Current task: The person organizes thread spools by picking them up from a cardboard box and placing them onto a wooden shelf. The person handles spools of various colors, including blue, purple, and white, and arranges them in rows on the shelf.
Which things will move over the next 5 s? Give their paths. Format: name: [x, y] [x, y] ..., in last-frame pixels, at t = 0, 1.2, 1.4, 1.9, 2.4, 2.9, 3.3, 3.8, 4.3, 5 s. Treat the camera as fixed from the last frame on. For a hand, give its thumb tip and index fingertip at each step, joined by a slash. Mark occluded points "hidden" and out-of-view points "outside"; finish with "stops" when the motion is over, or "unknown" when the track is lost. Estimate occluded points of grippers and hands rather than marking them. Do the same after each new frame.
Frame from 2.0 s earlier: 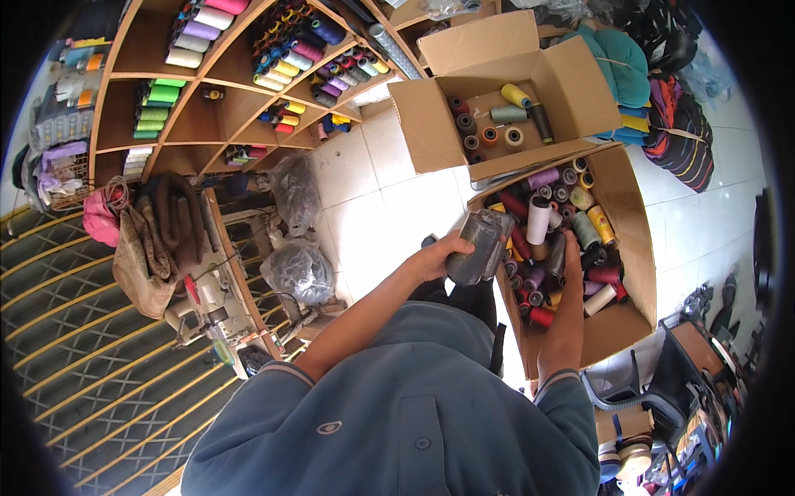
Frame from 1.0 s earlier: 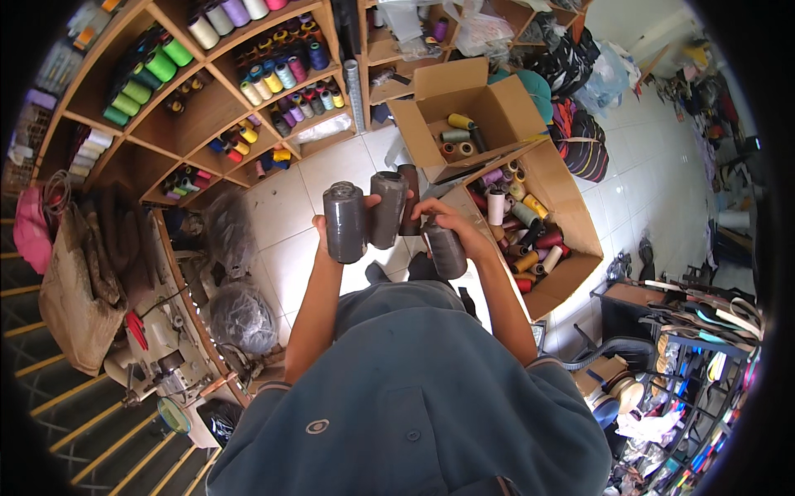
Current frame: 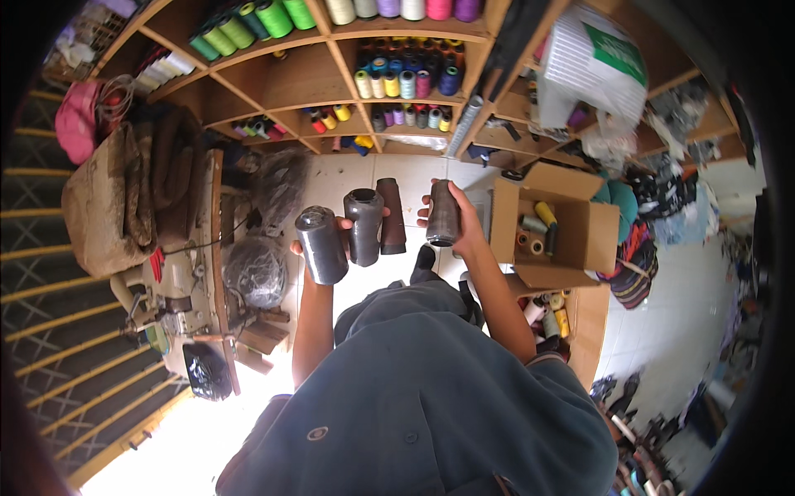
large grey wrapped thread spool: [322, 244] [232, 174] [258, 192] [271, 197] [266, 180] [244, 185] [251, 149] [245, 147] [250, 136] [258, 111]
dark grey wrapped thread spool: [364, 226] [252, 155] [280, 173] [291, 177] [286, 161] [260, 144] [253, 102] [312, 86] [309, 55] hidden
slim brown thread spool: [390, 216] [261, 146] [289, 161] [299, 168] [294, 153] [294, 144] [295, 136] [269, 134] [272, 123] [276, 100]
grey-brown wrapped thread spool: [443, 213] [308, 94] [304, 66] hidden hidden hidden hidden hidden hidden hidden
left hand: [284, 249]/[343, 227] [216, 181]/[252, 160] [241, 196]/[273, 180] [253, 204]/[282, 189] [246, 188]/[275, 172] [239, 183]/[267, 161] [243, 158]/[265, 132] [231, 159]/[254, 132] [234, 146]/[268, 118] [242, 109]/[275, 90]
right hand: [450, 184]/[432, 185] [300, 84]/[318, 77] [293, 67]/[306, 55] [303, 41]/[311, 29] [263, 127]/[254, 119] [238, 130]/[225, 118] [255, 90]/[259, 85] [307, 86]/[312, 82] [301, 61]/[307, 54] [310, 45]/[316, 40]

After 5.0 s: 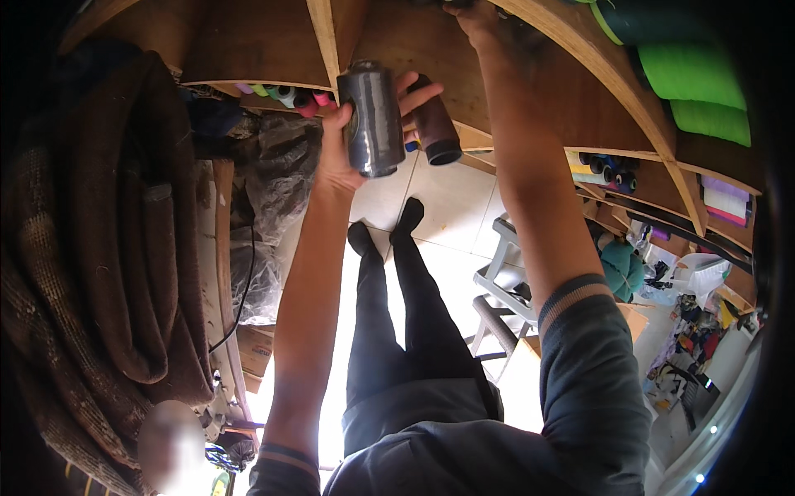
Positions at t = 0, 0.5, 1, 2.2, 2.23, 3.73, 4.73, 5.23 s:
large grey wrapped thread spool: [371, 119] [416, 99] [480, 46] hidden hidden hidden hidden hidden
slim brown thread spool: [434, 120] [454, 122] [437, 131] [434, 97] [438, 98] hidden hidden hidden
left hand: [333, 106]/[414, 76] [413, 76]/[440, 74] [426, 87]/[449, 98] [433, 100]/[439, 106] [438, 101]/[443, 108] [437, 217]/[439, 213] [591, 332]/[589, 332] [553, 303]/[561, 297]
right hand: outside [444, 61]/[424, 41] [512, 35]/[491, 25] [445, 62]/[439, 62] [450, 66]/[442, 65] [505, 168]/[506, 158] [572, 350]/[574, 346] [553, 331]/[565, 323]

